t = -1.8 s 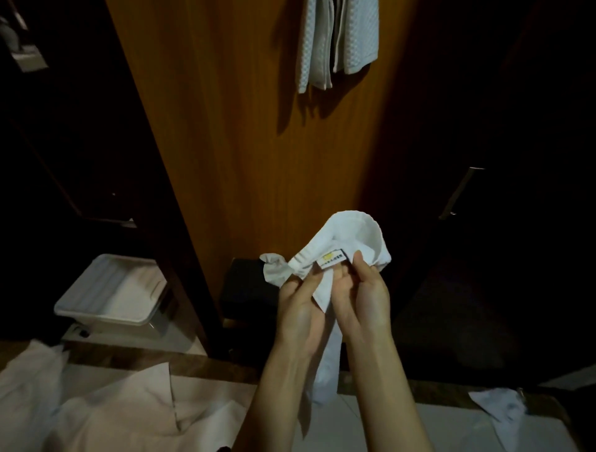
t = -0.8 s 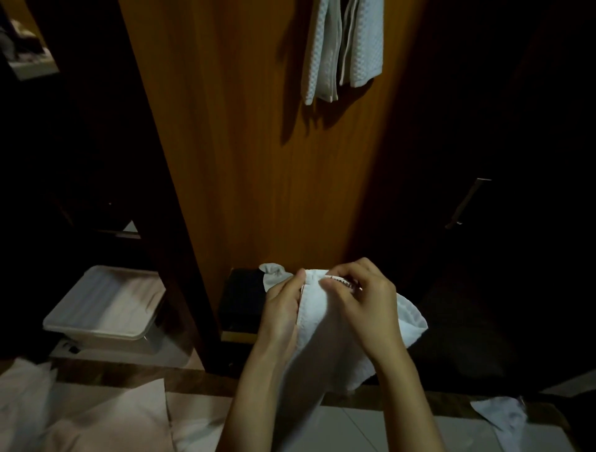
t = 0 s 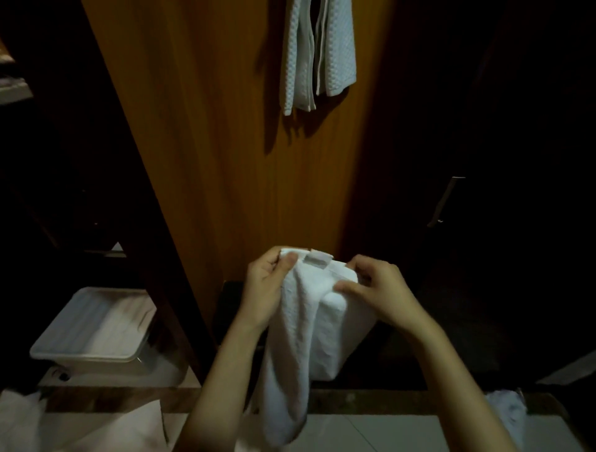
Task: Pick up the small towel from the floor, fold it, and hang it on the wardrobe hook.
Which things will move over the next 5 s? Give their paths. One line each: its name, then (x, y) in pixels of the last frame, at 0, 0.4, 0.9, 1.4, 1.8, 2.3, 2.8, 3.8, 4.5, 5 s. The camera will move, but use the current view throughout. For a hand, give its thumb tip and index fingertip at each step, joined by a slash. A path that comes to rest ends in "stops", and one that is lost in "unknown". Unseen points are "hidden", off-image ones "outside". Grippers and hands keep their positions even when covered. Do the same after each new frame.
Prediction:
small white towel with flower logo: (307, 326) (291, 301) (314, 269) (285, 291) (269, 297) (296, 299) (317, 286) (318, 246) (331, 237) (322, 216)
left hand: (296, 253)/(306, 252) (279, 230)/(288, 226) (263, 203)/(269, 201) (269, 183)/(274, 171) (283, 193)/(288, 187) (290, 200)/(297, 197) (307, 179)/(317, 194) (325, 198)/(317, 189) (339, 184)/(341, 181) (272, 114)/(289, 130)
right hand: (332, 284)/(345, 283) (364, 239)/(367, 225) (365, 192)/(366, 190) (336, 251)/(308, 233) (303, 244)/(298, 232) (309, 242)/(301, 233) (316, 194)/(331, 199) (332, 154)/(330, 152) (351, 123)/(330, 137) (331, 191)/(322, 193)

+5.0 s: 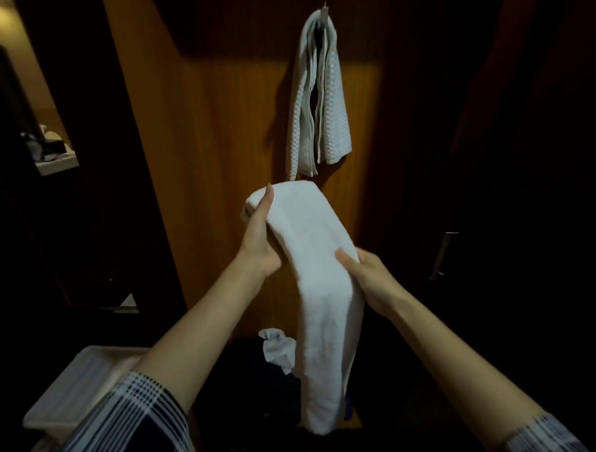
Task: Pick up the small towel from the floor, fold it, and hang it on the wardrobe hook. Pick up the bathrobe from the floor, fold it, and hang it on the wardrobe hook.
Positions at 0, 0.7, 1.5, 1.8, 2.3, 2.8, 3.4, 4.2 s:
small white towel with flower logo: (324, 275) (297, 183) (333, 111) (342, 13) outside (325, 9) (322, 3) (329, 9)
left hand: (278, 190)/(293, 200) (360, 158)/(346, 180) (298, 74)/(300, 96) outside/(295, 14) outside (283, 10)/(281, 27) (308, 50)/(296, 8) (310, 138)/(320, 126)
right hand: (331, 252)/(324, 253) (340, 251)/(308, 262) (376, 107)/(366, 127) (384, 11)/(380, 28) outside (357, 9)/(358, 14) (332, 59)/(344, 13) (339, 138)/(329, 134)

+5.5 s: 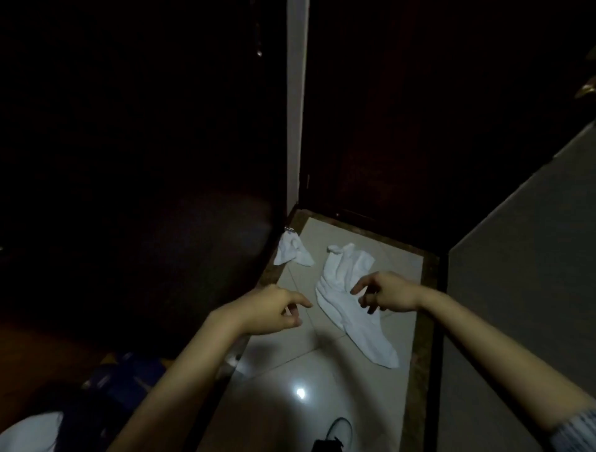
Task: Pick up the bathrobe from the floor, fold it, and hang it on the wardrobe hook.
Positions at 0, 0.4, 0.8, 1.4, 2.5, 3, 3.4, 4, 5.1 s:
white quilted embossed towel: (350, 303) (350, 303) (350, 303) (350, 303) (383, 268) (411, 180) (380, 162) (288, 190) outside
left hand: (303, 318)/(314, 302) (361, 312)/(369, 305) (361, 324)/(367, 321) (359, 310)/(364, 307) (391, 249)/(396, 206) (462, 108)/(461, 76) (420, 73)/(404, 68) (288, 81)/outside unknown
right hand: (363, 300)/(354, 294) (410, 320)/(402, 315) (393, 344)/(391, 338) (370, 344)/(389, 332) (397, 240)/(397, 226) (444, 84)/(452, 45) (424, 37)/(429, 12) (253, 67)/(264, 67) outside

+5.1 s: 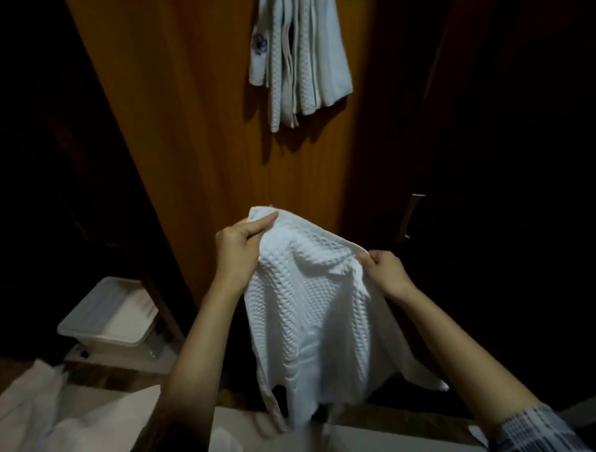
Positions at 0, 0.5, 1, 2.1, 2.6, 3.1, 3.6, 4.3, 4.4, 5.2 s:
white quilted embossed towel: (317, 312) (281, 304) (252, 311) (235, 351) (235, 350) (219, 367) (227, 360) (211, 347) (203, 348) (205, 345)
left hand: (264, 229)/(271, 211) (271, 306)/(238, 236) (218, 285)/(187, 247) (194, 302)/(193, 266) (213, 302)/(202, 262) (205, 301)/(182, 254) (199, 293)/(177, 248) (158, 293)/(155, 285) (138, 292)/(133, 284) (127, 297)/(125, 289)
right hand: (359, 254)/(365, 273) (307, 229)/(304, 228) (269, 237)/(268, 233) (204, 316)/(209, 309) (205, 290)/(203, 294) (195, 286)/(203, 296) (194, 293)/(208, 299) (221, 316)/(237, 307) (225, 314)/(227, 310) (241, 281)/(230, 263)

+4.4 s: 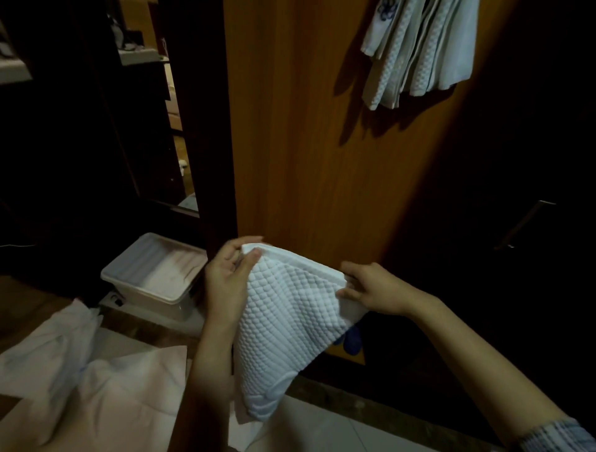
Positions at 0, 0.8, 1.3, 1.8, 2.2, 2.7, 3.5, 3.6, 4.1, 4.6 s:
white quilted embossed towel: (287, 322) (286, 318) (309, 317) (287, 335) (276, 323) (284, 296) (292, 343) (295, 342) (295, 319) (294, 332)
left hand: (257, 251)/(263, 241) (238, 254)/(239, 246) (239, 265)/(236, 256) (252, 255)/(255, 245) (246, 256)/(249, 251) (274, 245)/(279, 236) (314, 269)/(302, 230) (312, 275)/(303, 231) (307, 269)/(302, 233) (293, 273)/(291, 241)
right hand: (332, 292)/(343, 288) (355, 260)/(345, 239) (341, 266)/(311, 267) (368, 262)/(347, 263) (324, 272)/(319, 276) (305, 257)/(312, 255) (296, 250)/(302, 252) (297, 254)/(302, 253) (328, 275)/(348, 266) (323, 281)/(326, 264)

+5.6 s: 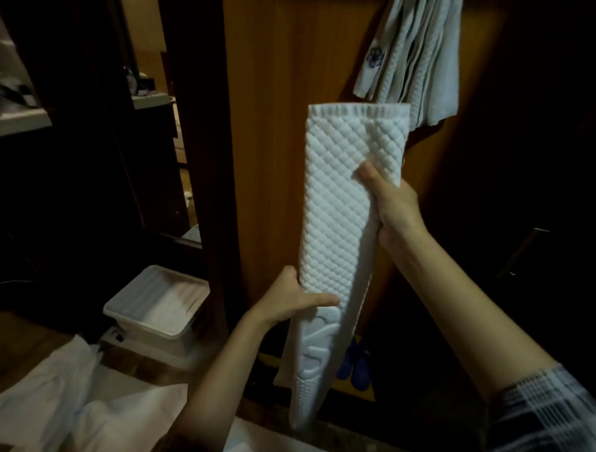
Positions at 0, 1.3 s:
white quilted embossed towel: (337, 256) (339, 275)
left hand: (339, 301)/(334, 273) (342, 237)/(333, 173)
right hand: (357, 164)/(358, 161) (344, 193)/(370, 149)

